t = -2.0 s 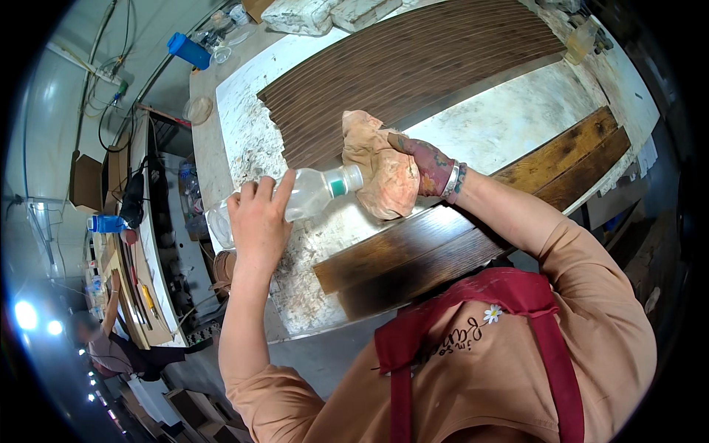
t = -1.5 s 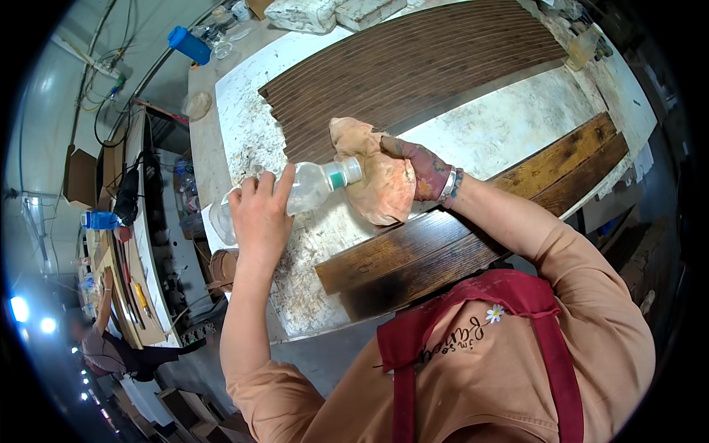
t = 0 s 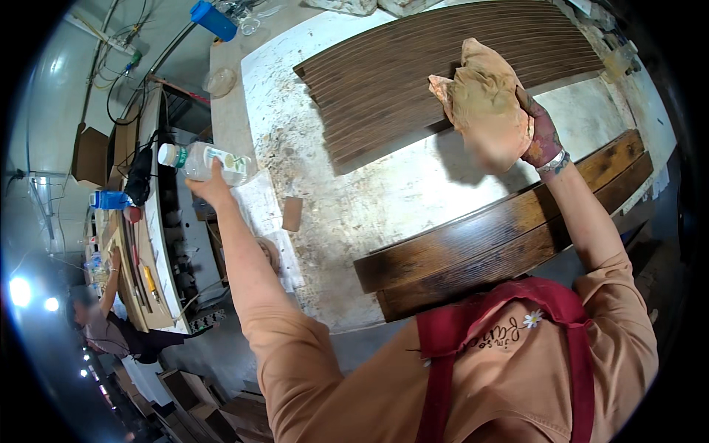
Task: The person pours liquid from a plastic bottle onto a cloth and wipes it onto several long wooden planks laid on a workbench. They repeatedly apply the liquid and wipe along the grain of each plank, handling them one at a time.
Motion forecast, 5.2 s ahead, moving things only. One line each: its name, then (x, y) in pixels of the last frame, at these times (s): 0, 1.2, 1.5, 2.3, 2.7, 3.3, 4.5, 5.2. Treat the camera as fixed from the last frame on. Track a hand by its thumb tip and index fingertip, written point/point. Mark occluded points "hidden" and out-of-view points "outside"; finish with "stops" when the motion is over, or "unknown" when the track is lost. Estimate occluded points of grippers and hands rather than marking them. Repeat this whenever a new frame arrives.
stained peach cloth: (485, 109) (336, 141) (488, 77) (328, 162) (342, 158) (371, 145) (539, 81) (475, 100)
long dark wooden plank: hidden (485, 103) (469, 113) (460, 127) (461, 127) (477, 132) (495, 123) (516, 107)
left hand: (216, 161)/(192, 173) (348, 167)/(343, 157) (359, 167)/(341, 158) (352, 181)/(348, 169) (357, 188)/(355, 178) (365, 187)/(360, 178) (359, 190)/(350, 177) (434, 159)/(418, 143)
right hand: (521, 89)/(492, 82) (354, 143)/(356, 144) (475, 95)/(471, 89) (338, 176)/(340, 172) (351, 175)/(350, 171) (375, 167)/(382, 166) (534, 77)/(530, 75) (486, 117)/(482, 118)

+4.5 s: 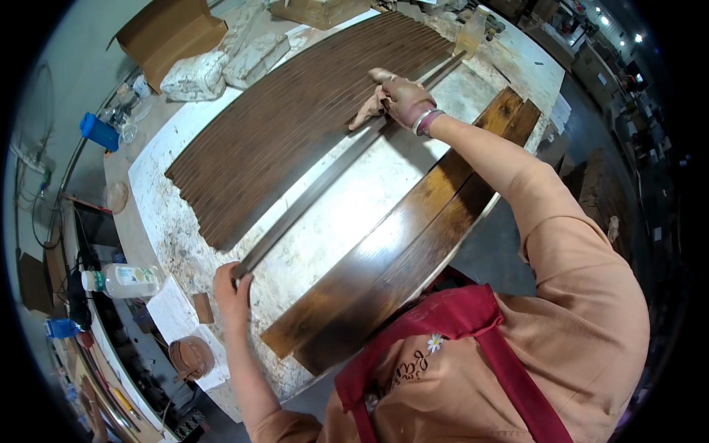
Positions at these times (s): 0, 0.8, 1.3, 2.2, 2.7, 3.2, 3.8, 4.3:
stained peach cloth: (373, 102) (309, 154) (351, 129) (401, 93) (341, 152) (365, 117) (443, 65) (415, 80)
long dark wooden plank: (346, 162) (367, 135) (346, 161) (362, 146) (380, 129) (350, 157) (392, 117) (386, 123)
left hand: (246, 275)/(234, 266) (298, 222)/(281, 213) (295, 220)/(279, 221) (294, 220)/(279, 223) (297, 221)/(281, 223) (290, 223)/(276, 223) (370, 151)/(353, 147) (367, 152)/(351, 147)
right hand: (366, 101)/(363, 100) (324, 166)/(324, 167) (354, 139)/(357, 133) (390, 107)/(388, 111) (354, 153)/(348, 143) (372, 128)/(371, 126) (423, 71)/(417, 82) (409, 92)/(405, 96)

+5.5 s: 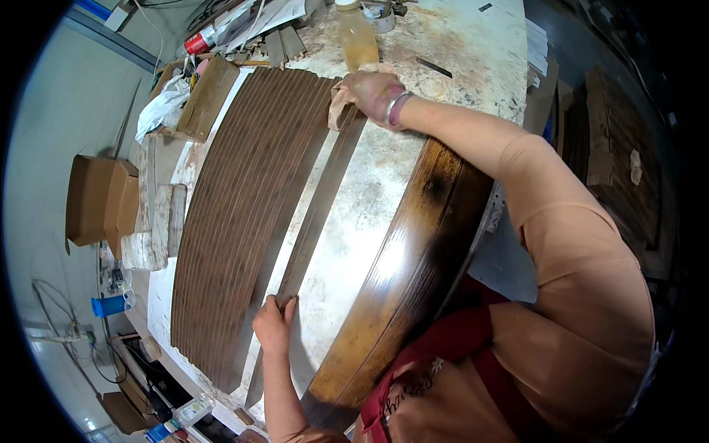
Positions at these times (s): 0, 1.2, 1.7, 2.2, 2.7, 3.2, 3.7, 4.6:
stained peach cloth: (347, 95) (303, 196) (290, 232) (289, 254) (345, 116) (370, 89) (306, 170) (297, 220)
long dark wooden plank: (315, 216) (305, 241) (300, 260) (313, 228) (317, 211) (302, 205) (302, 234) (304, 264)
right hand: (350, 89)/(351, 93) (300, 215)/(303, 219) (291, 266)/(294, 265) (312, 235)/(314, 226) (328, 126)/(331, 126) (346, 103)/(345, 90) (292, 188)/(303, 187) (291, 229)/(291, 225)

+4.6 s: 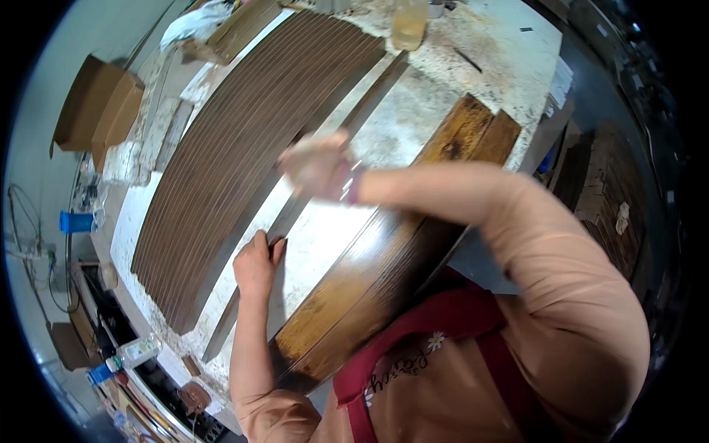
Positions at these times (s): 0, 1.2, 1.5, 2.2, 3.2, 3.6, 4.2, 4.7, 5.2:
stained peach cloth: (307, 155) (435, 123) (444, 107) (250, 149) (225, 196) (200, 267) (202, 289) (237, 391) (222, 383)
long dark wooden plank: (295, 208) (355, 259) (340, 265) (312, 317) (312, 317) (312, 317) (312, 317) (313, 317) (291, 333)
long dark wooden plank: hidden (272, 178) (272, 178) (272, 178) (261, 201) (260, 228) (231, 250) (214, 289) (214, 289)
left hand: (281, 240)/(263, 246) (324, 305)/(305, 278) (351, 305)/(313, 270) (188, 339)/(172, 333) (202, 320)/(185, 315) (213, 327)/(199, 321) (206, 332)/(191, 326) (313, 339)/(277, 316) (308, 338)/(277, 312)
right hand: (298, 162)/(298, 159) (469, 113)/(456, 89) (460, 95)/(446, 77) (264, 132)/(248, 119) (218, 189)/(215, 174) (212, 283)/(208, 273) (183, 285)/(178, 265) (249, 391)/(247, 392) (233, 395)/(228, 393)

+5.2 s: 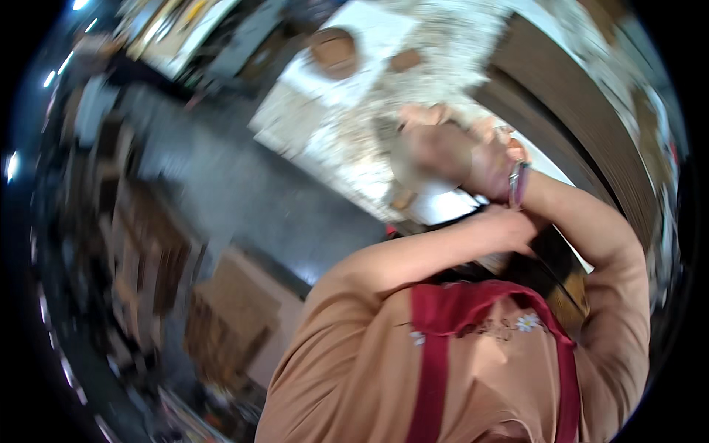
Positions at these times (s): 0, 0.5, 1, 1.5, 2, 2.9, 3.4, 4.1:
stained peach cloth: (449, 133) (433, 118) (565, 185) (532, 206) (528, 203) (489, 106) (512, 88) (551, 75)
long dark wooden plank: (504, 227) (511, 197) (522, 222) (520, 226) (511, 214) (531, 251) stops
left hand: (527, 259)/(538, 220) (537, 256)/(545, 219) (445, 156)/(445, 130) (438, 153)/(447, 140) (438, 136)/(443, 128) (454, 41)/(438, 27) (462, 24)/(450, 34) (561, 19)/(549, 45)
right hand: (422, 145)/(413, 132) (420, 112)/(406, 102) (568, 185)/(565, 178) (539, 218)/(543, 206) (543, 208)/(542, 197) (524, 67)/(504, 56) (567, 75)/(551, 64) (560, 82)/(537, 60)

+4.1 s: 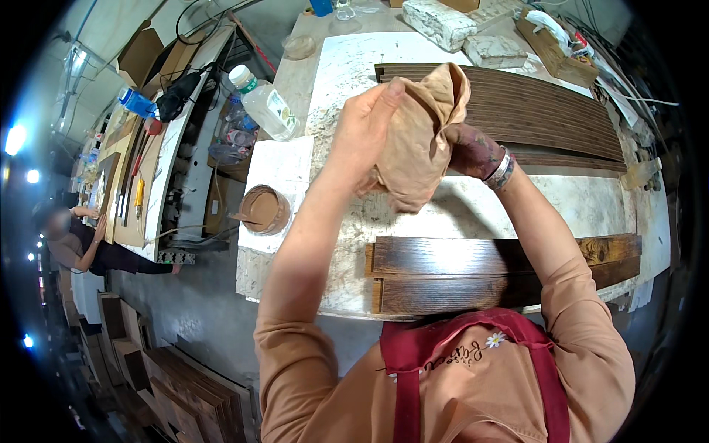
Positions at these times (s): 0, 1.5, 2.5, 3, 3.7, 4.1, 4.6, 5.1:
clear plastic bottle with white cap: (267, 106) (309, 109) (395, 140) (388, 145) (275, 97) (268, 97) (278, 95) (278, 95)
stained peach cloth: (421, 135) (444, 150) (456, 176) (445, 172) (531, 150) (539, 166) (467, 147) (412, 151)
long dark wooden plank: (521, 158) (521, 158) (521, 158) (521, 158) (521, 158) (521, 158) (510, 165) (500, 162)
left hand: (394, 83)/(404, 108) (305, 136)/(281, 106) (348, 149)/(391, 114) (347, 156)/(373, 117) (283, 101)/(250, 95) (278, 104)/(248, 96) (396, 184)/(387, 166) (402, 180)/(392, 162)
right hand: (431, 136)/(408, 119) (455, 138)/(443, 138) (481, 147)/(454, 146) (466, 137)/(444, 143) (569, 139)/(537, 126) (572, 163)/(555, 146) (453, 157)/(450, 156) (408, 156)/(406, 154)

